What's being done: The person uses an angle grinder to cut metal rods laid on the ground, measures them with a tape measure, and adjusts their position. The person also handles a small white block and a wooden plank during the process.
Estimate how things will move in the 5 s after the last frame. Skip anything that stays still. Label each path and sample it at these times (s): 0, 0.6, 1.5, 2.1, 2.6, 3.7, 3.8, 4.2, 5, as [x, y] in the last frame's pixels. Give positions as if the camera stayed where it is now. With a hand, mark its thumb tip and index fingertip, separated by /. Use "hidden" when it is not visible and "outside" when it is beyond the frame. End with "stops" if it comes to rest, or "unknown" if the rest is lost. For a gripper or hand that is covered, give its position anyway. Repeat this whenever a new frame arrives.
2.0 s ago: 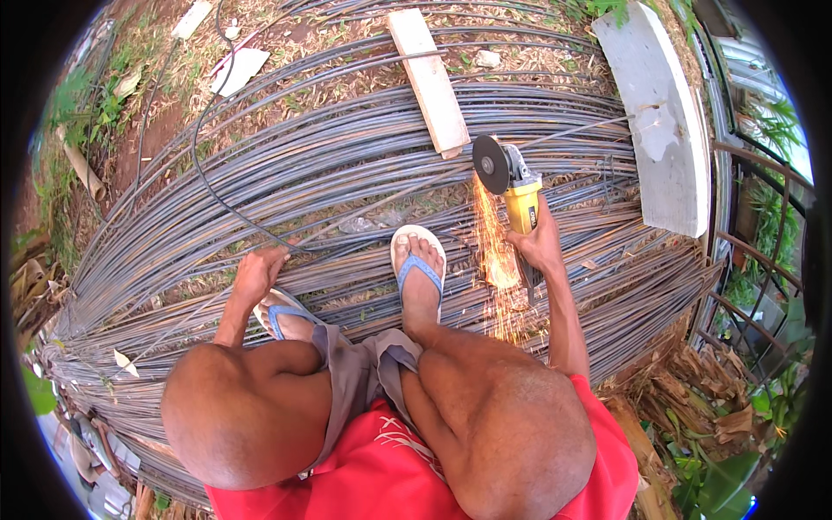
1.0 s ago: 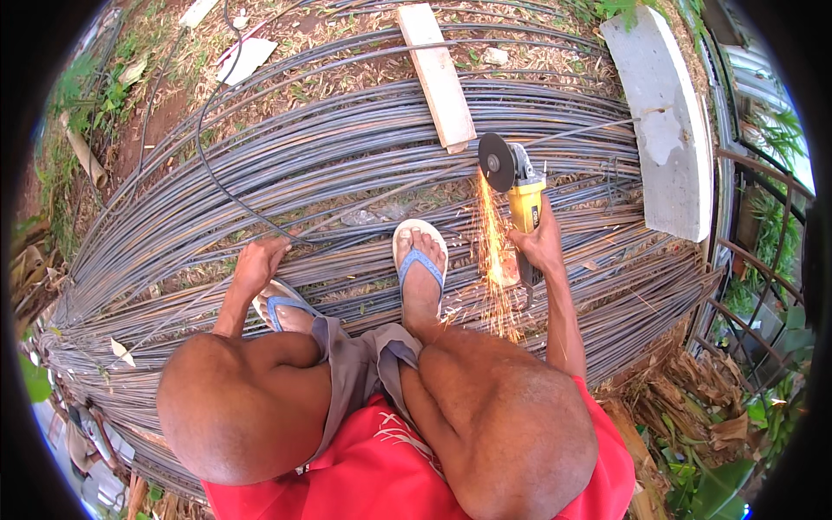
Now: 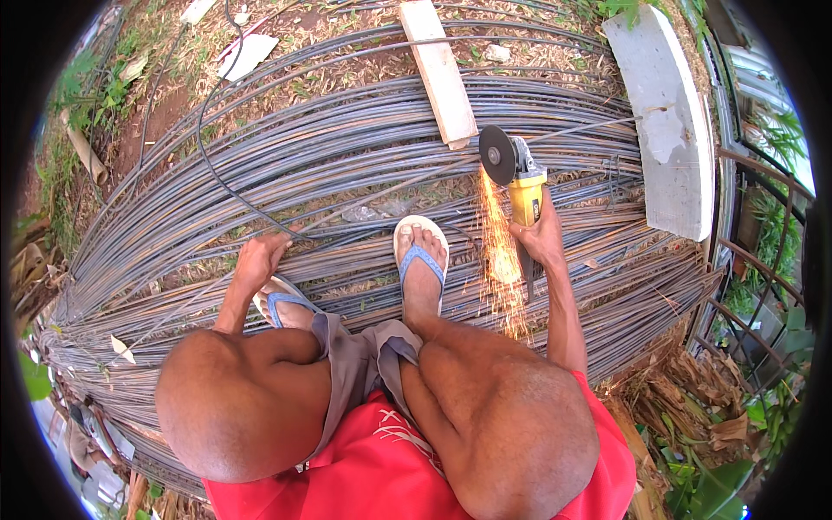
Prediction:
yellow and black angle grinder: [524, 192] [526, 194] [544, 201] [564, 197] [574, 214] [575, 286] stops
long steel rod: [315, 224] [318, 222] [313, 229] [326, 218] [326, 218] [364, 203] [364, 201] [369, 202] [359, 223]
short steel rod offcut: [577, 129] [577, 129] [577, 129] [577, 129] [577, 129] [577, 129] [577, 129] [577, 129] [625, 153]
left hand: [287, 244]/[296, 228] [287, 244]/[294, 229] [286, 248]/[285, 237] [454, 260]/[465, 238] [457, 273]/[474, 256] [341, 210]/[345, 198] [342, 212]/[346, 199] [355, 217]/[354, 201] [357, 226]/[348, 222]
right hand: [516, 225]/[532, 191] [514, 226]/[532, 188] [522, 226]/[539, 195] [550, 191]/[544, 186] [554, 213]/[552, 203] [563, 275]/[568, 278] [562, 273]/[567, 278] [561, 285]/[565, 288] [564, 171]/[579, 161]

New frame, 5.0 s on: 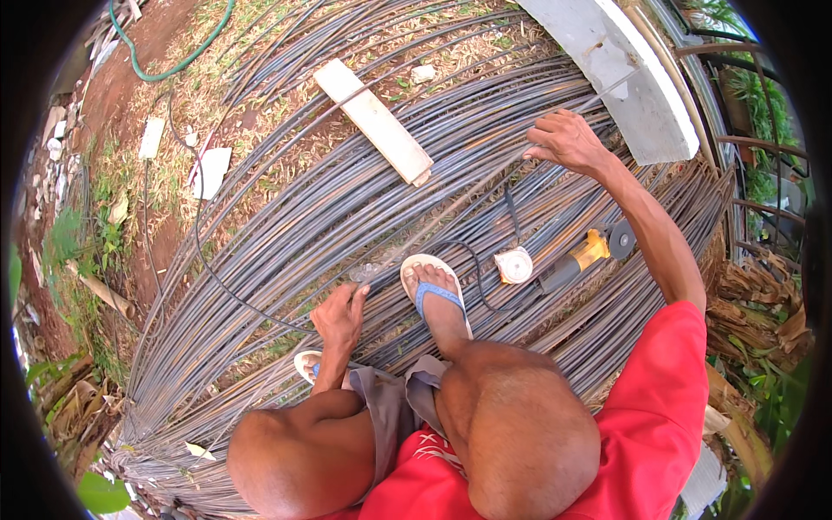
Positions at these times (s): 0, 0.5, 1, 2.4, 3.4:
long steel rod: [361, 286] [354, 277] [363, 276] [330, 330] [333, 320]
short steel rod offcut: [572, 113] [604, 214] [400, 3] hidden hidden
black power cord: [227, 289] [227, 289] [227, 289] [368, 141] [497, 51]
left hand: [364, 287]/[355, 286] [361, 281]/[351, 280] [380, 273]/[371, 269] [337, 332]/[326, 324] [342, 320]/[338, 315]
right hand: [527, 157]/[538, 140] [566, 202]/[587, 206] [369, 32]/[348, 22] [402, 147]/[393, 137] [507, 64]/[499, 44]

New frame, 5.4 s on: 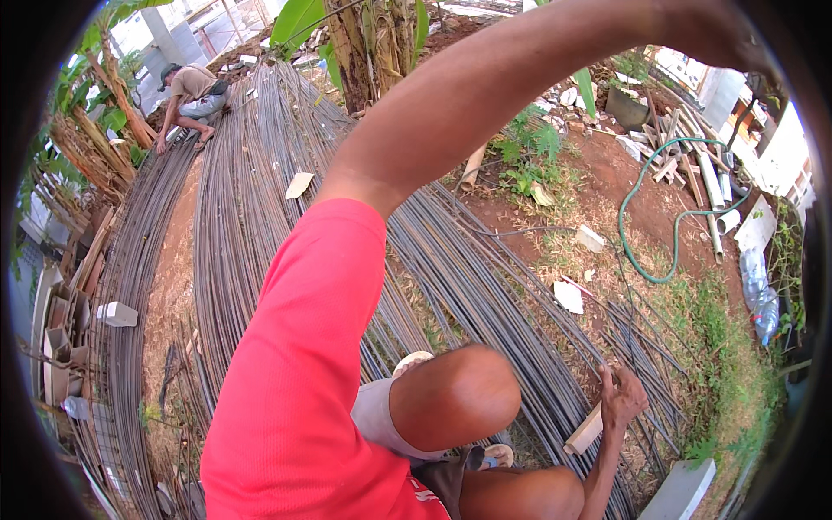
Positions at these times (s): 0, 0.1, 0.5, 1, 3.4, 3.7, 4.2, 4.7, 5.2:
long steel rod: hidden [732, 65] [679, 199] [650, 360] [537, 262] [564, 274] [567, 302] stops
black power cord: hidden hidden hidden [638, 483] [638, 483] [638, 483] [638, 483] [593, 475] [585, 502]
wooden plank: [588, 428] [588, 428] [596, 412] stops
right hand: [606, 370]/[616, 382] [615, 391]/[625, 403] [573, 451]/[583, 463] [565, 438]/[574, 445] [472, 484]/[476, 478] [533, 467]/[553, 471] [568, 472]/[580, 481] [546, 486]/[556, 483] [558, 511]/[554, 505]

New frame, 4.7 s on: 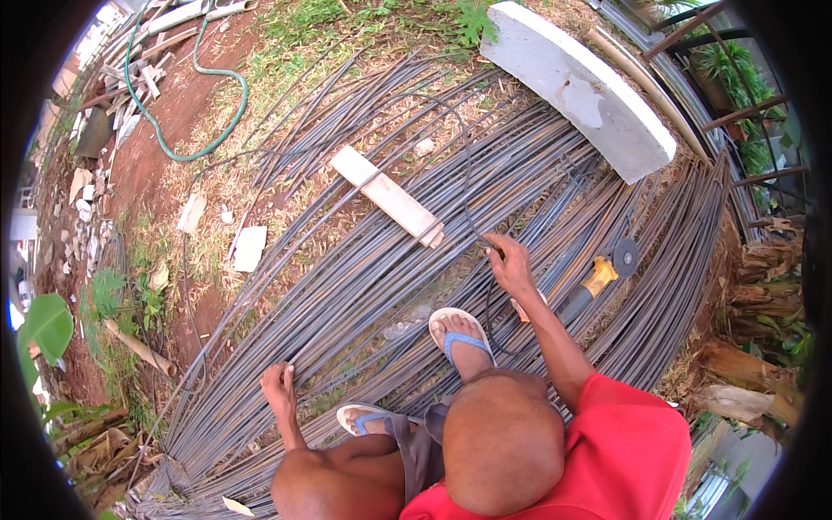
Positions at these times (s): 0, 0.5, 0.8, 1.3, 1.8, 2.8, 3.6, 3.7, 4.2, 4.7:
long steel rod: [238, 300] [238, 300] [238, 300] [238, 300] [243, 292] [221, 281] [215, 306] [220, 293] [260, 206] [274, 223]
long steel rod: hidden hidden hidden hidden hidden hidden [345, 306] [348, 299] [421, 229] [409, 241]
black power cord: [478, 234] [520, 232] [552, 191] [466, 294] [556, 185] [407, 267] [311, 364] stops
left hand: [291, 367]/[286, 366] [292, 364]/[289, 367] [292, 365]/[289, 366] [259, 342]/[241, 335] [252, 295]/[237, 282] [222, 288]/[215, 287] [217, 307]/[211, 316] [223, 293]/[217, 302] [275, 202]/[262, 206] [283, 223]/[278, 214]
right hand: [490, 251]/[487, 236] [527, 226]/[518, 228] [553, 200]/[541, 190] [478, 281]/[462, 270] [557, 189]/[548, 181] [462, 308]/[444, 299] [350, 311]/[347, 301] [350, 302]/[355, 293] [427, 225]/[421, 196] [412, 247]/[433, 216]

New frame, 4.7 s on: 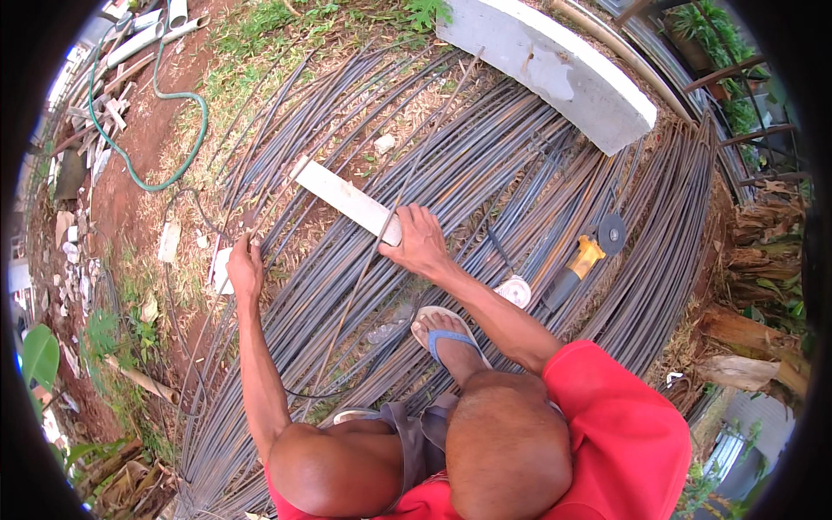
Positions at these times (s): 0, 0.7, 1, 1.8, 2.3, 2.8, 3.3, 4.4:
long steel rod: [251, 238] [206, 287] stops
long steel rod: [378, 243] [394, 262] [391, 275] [399, 264] [396, 267] [393, 273] [405, 277] [398, 350]
wooden plank: [348, 200] [366, 206] [366, 211] [372, 202] [373, 199] [366, 208] stops
left hand: [254, 241]/[248, 232] [383, 306]/[371, 283] [381, 306]/[380, 283] [389, 294]/[390, 270] [388, 293]/[390, 271] [389, 295]/[388, 272] [402, 302]/[399, 274] [347, 412]/[338, 397]
right hand: [382, 249]/[400, 214] [409, 250]/[419, 225] [414, 247]/[424, 221] [420, 245]/[429, 216] [415, 246]/[427, 222] [410, 261]/[420, 232] [429, 251]/[432, 220] [476, 216]/[474, 221]

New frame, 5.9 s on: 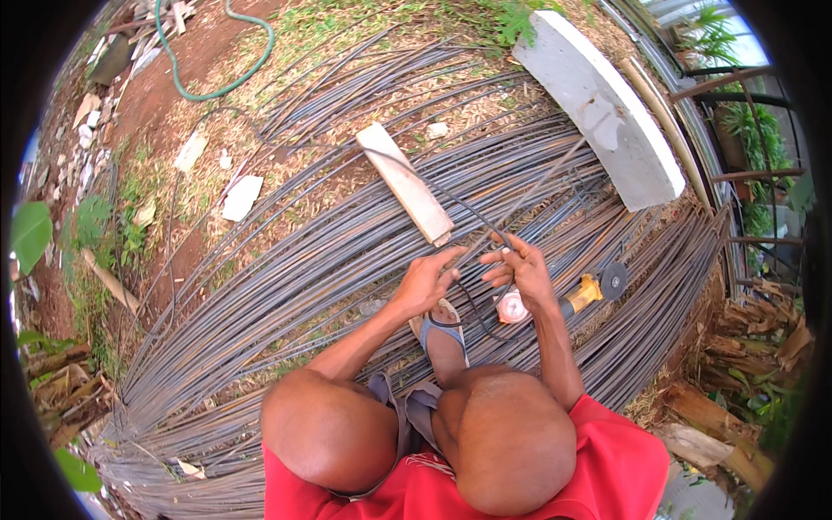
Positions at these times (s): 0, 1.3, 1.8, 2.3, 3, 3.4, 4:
long steel rod: [462, 263] [307, 283] hidden hidden hidden hidden hidden
black power cord: [497, 231] [467, 101] [573, 152] [573, 152] [573, 152] hidden hidden
left hand: [455, 277]/[460, 250] [290, 338]/[296, 275] unknown
right hand: [501, 253]/[496, 232] [457, 133]/[453, 117] [270, 154]/[268, 142] [335, 146]/[345, 128] [572, 269]/[581, 255] [560, 245]/[565, 233] [545, 206]/[544, 194]

